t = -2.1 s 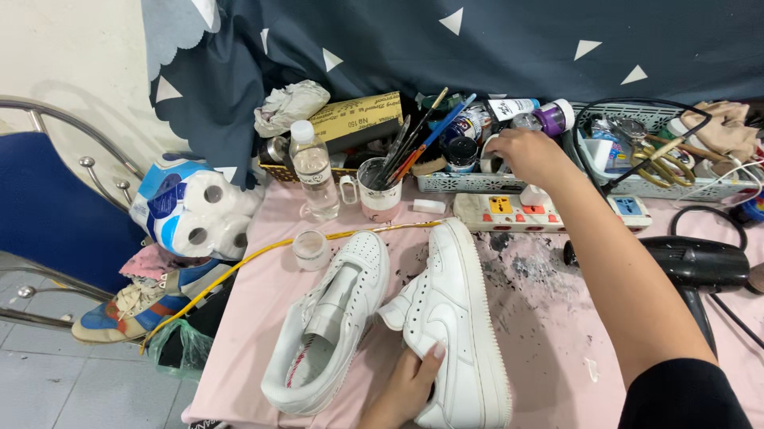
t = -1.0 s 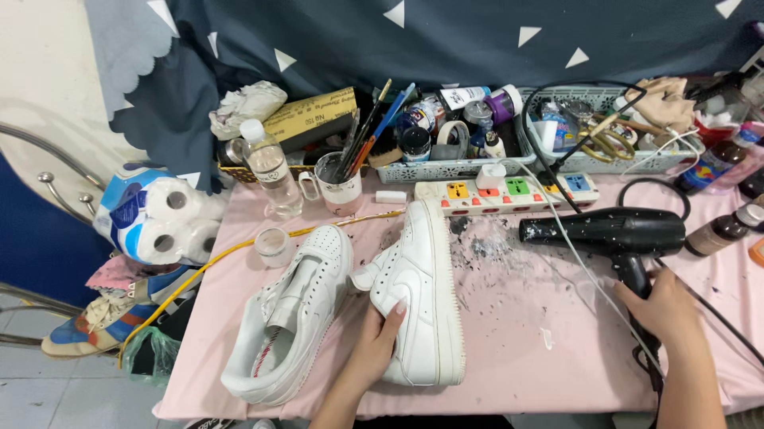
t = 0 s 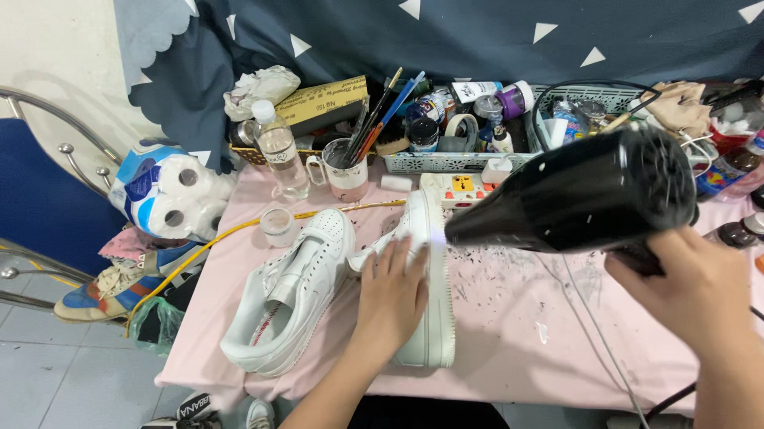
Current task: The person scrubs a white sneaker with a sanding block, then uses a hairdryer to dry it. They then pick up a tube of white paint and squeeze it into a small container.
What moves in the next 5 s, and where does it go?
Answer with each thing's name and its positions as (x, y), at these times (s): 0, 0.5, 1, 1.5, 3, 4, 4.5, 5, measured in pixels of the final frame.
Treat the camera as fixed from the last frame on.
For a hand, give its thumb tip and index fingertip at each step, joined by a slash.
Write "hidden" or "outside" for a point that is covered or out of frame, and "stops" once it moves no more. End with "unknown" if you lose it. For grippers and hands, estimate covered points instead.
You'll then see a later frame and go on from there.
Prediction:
white sneaker: (423, 281) (422, 284) (420, 279) (422, 285) (451, 296) (471, 281) (451, 240) (454, 229)
black hairdryer: (591, 197) (585, 186) (644, 190) (672, 257) (662, 251) stops
left hand: (422, 284)/(420, 250) (441, 308)/(444, 272) (438, 343)/(454, 320) (420, 282)/(399, 241) (474, 187)/(468, 185) (390, 214)/(430, 207) (350, 214)/(381, 193) (442, 248)/(399, 216)
right hand: (614, 264)/(630, 232) (605, 253)/(626, 216) (644, 249)/(670, 238) (664, 297)/(669, 303) (483, 268)/(458, 253) (511, 246)/(456, 237) (552, 255)/(494, 237) (513, 273)/(499, 242)

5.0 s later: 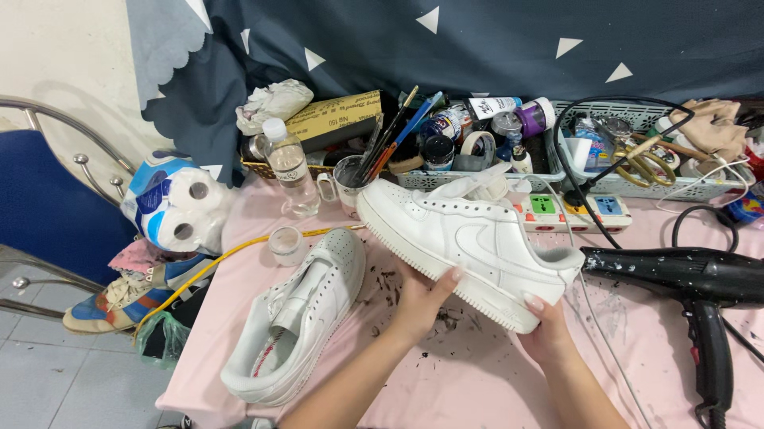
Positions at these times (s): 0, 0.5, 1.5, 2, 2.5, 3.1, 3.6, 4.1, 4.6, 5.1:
white sneaker: (468, 250) (446, 259) (466, 318) (466, 315) (450, 303) (465, 320) (459, 320) (465, 318) (467, 314) (450, 315)
black hairdryer: (692, 278) (692, 278) (741, 216) (522, 145) (544, 266) (641, 176) (680, 268) (671, 264) stops
left hand: (455, 270)/(411, 233) (391, 250)/(411, 239) (414, 250)/(416, 239) (419, 253)/(418, 230) (418, 254)/(416, 232) (428, 267)/(411, 234) (431, 267)/(416, 234) (423, 297)/(409, 260) (286, 277)/(263, 246) (290, 260)/(272, 235)
right hand: (531, 298)/(517, 261) (527, 301)/(529, 268) (737, 314)/(755, 318) (559, 209)/(574, 163) (609, 314)/(608, 266) (645, 243)/(676, 237) (681, 316)/(693, 322) (577, 315)/(574, 283) (526, 299)/(526, 308) (486, 317)/(481, 318)

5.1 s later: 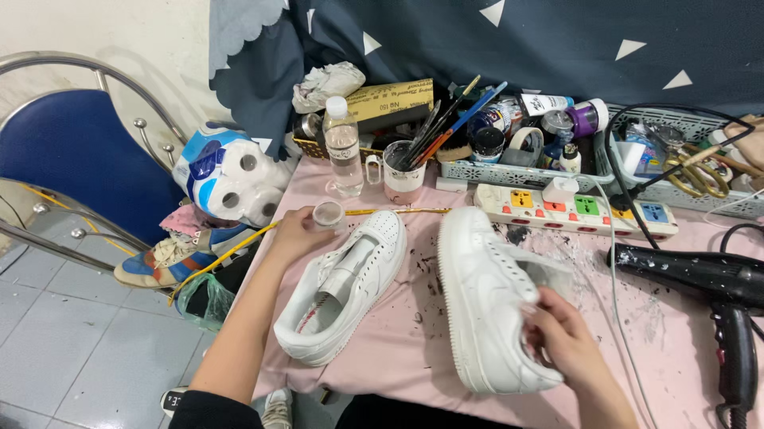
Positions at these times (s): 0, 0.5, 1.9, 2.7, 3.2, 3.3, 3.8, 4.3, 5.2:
white sneaker: (494, 304) (443, 297) (447, 302) (384, 269) (390, 289) (371, 274) stops
white sneaker: (341, 288) (341, 288) (312, 271) (299, 268) stops
small clear plastic jar: (327, 217) (332, 189) (555, 263) (536, 268) (495, 250) (500, 254) (506, 258) (511, 252) (504, 246)
left hand: (333, 239)/(316, 213) (345, 214)/(319, 177) (341, 285)/(312, 277) (364, 274)/(359, 248) (403, 289)/(375, 240) (457, 305)/(431, 248) (518, 278)/(480, 227) (519, 273)/(501, 237) (517, 266)/(488, 223)
right hand: (528, 310)/(523, 311) (412, 305)/(429, 307) (539, 287)/(552, 258) (521, 290)/(540, 257) (496, 278)/(510, 243) (496, 278)/(512, 243) (512, 287)/(525, 245) (562, 137)/(565, 115) (548, 90)/(552, 83)

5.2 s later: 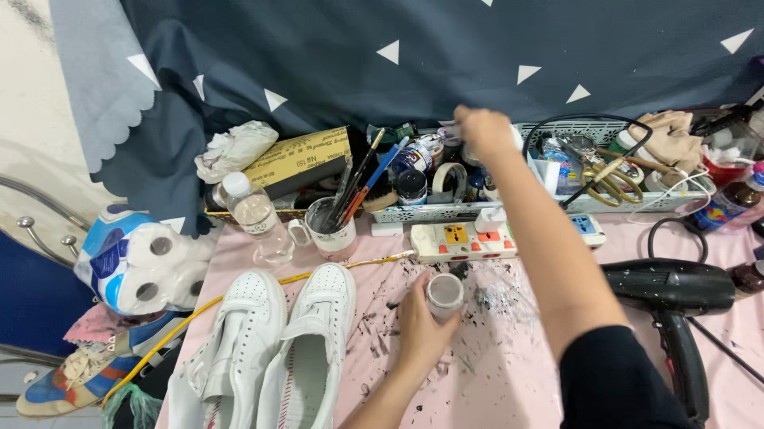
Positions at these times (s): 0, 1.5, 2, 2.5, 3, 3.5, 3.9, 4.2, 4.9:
white paint tube: (452, 129) (506, 315) (506, 313) (497, 312) (518, 322) (495, 307) (503, 305) (507, 312) (489, 291)
black tube cap: hidden (477, 363) (477, 361) (473, 359) (473, 361) (475, 350) (467, 337) (462, 338) (452, 339)
left hand: (462, 312)/(426, 272) (496, 367)/(474, 378) (486, 362)/(462, 342) (491, 366)/(476, 349) (492, 356)/(488, 382) (489, 363)/(466, 330) (483, 351)/(463, 322) (457, 318)/(472, 330) (455, 321)/(448, 308)
right hand: (458, 126)/(460, 119) (498, 310)/(498, 286) (483, 309)/(493, 281) (493, 313)/(488, 272) (529, 327)/(504, 266) (496, 298)/(483, 266) (508, 300)/(500, 253) (506, 316)/(496, 255) (484, 306)/(480, 277)

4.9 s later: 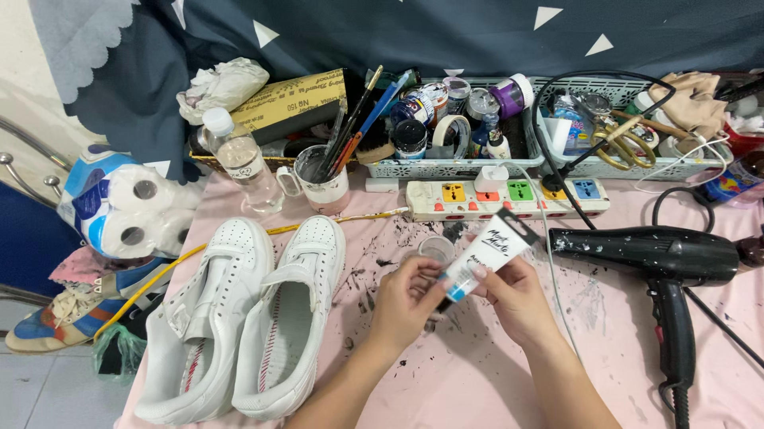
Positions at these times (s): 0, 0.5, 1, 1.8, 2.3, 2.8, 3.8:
white paint tube: (485, 255) (490, 251) (485, 249) (532, 258) (520, 247) (538, 239) (513, 253)
black tube cap: (442, 303) (452, 287) (454, 285) (475, 309) (460, 301) stops
left hand: (446, 285)/(439, 271) (439, 265)/(456, 312) (441, 268)/(462, 301) (478, 327)/(469, 291) (448, 328)/(419, 295) (439, 280)/(424, 238) (455, 288)/(437, 244)
right hand: (479, 270)/(477, 240) (502, 257)/(493, 225) (492, 264)/(477, 230) (539, 236)/(524, 237) (524, 235)/(505, 240) (519, 250)/(531, 221) (488, 270)/(501, 249)

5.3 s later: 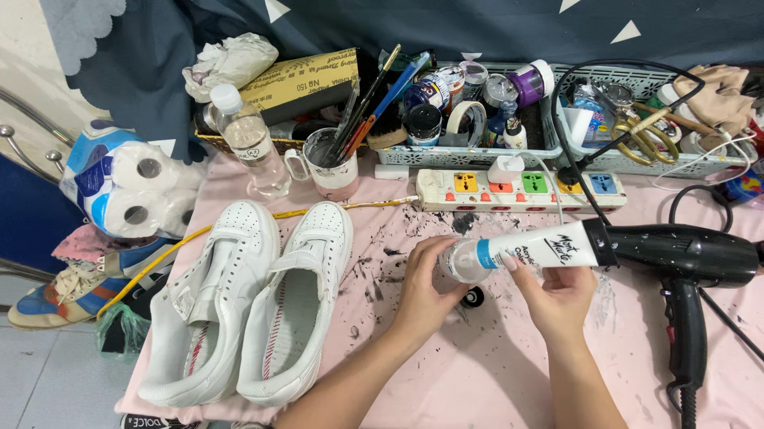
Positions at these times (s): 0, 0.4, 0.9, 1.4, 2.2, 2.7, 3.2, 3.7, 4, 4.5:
small clear plastic jar: (461, 263) (461, 265) (460, 265) (461, 264) (439, 253) stops
white paint tube: (541, 248) (550, 252) (530, 252) (538, 241) (469, 286) (396, 270) (426, 274) (441, 290) (442, 291) (446, 296)
black tube cap: (473, 297) (473, 297) (473, 297) (473, 297) (473, 297) (473, 297) (476, 276) (479, 283) (472, 289) (471, 291)
left hand: (466, 288)/(454, 241) (465, 288)/(453, 242) (470, 288)/(454, 241) (467, 287)/(450, 241) (479, 306)/(468, 258) (414, 263)/(405, 253) (451, 277)/(428, 262) (451, 278)/(436, 271) (443, 275)/(435, 275) (448, 280)/(453, 259)
right hand: (511, 262)/(534, 243) (517, 264)/(540, 246) (505, 264)/(518, 246) (518, 248)/(533, 231) (493, 271)/(471, 274) (470, 294)/(476, 266) (471, 298)/(475, 269) (482, 303)/(482, 266) (473, 311)/(467, 275) (468, 295)/(470, 282)

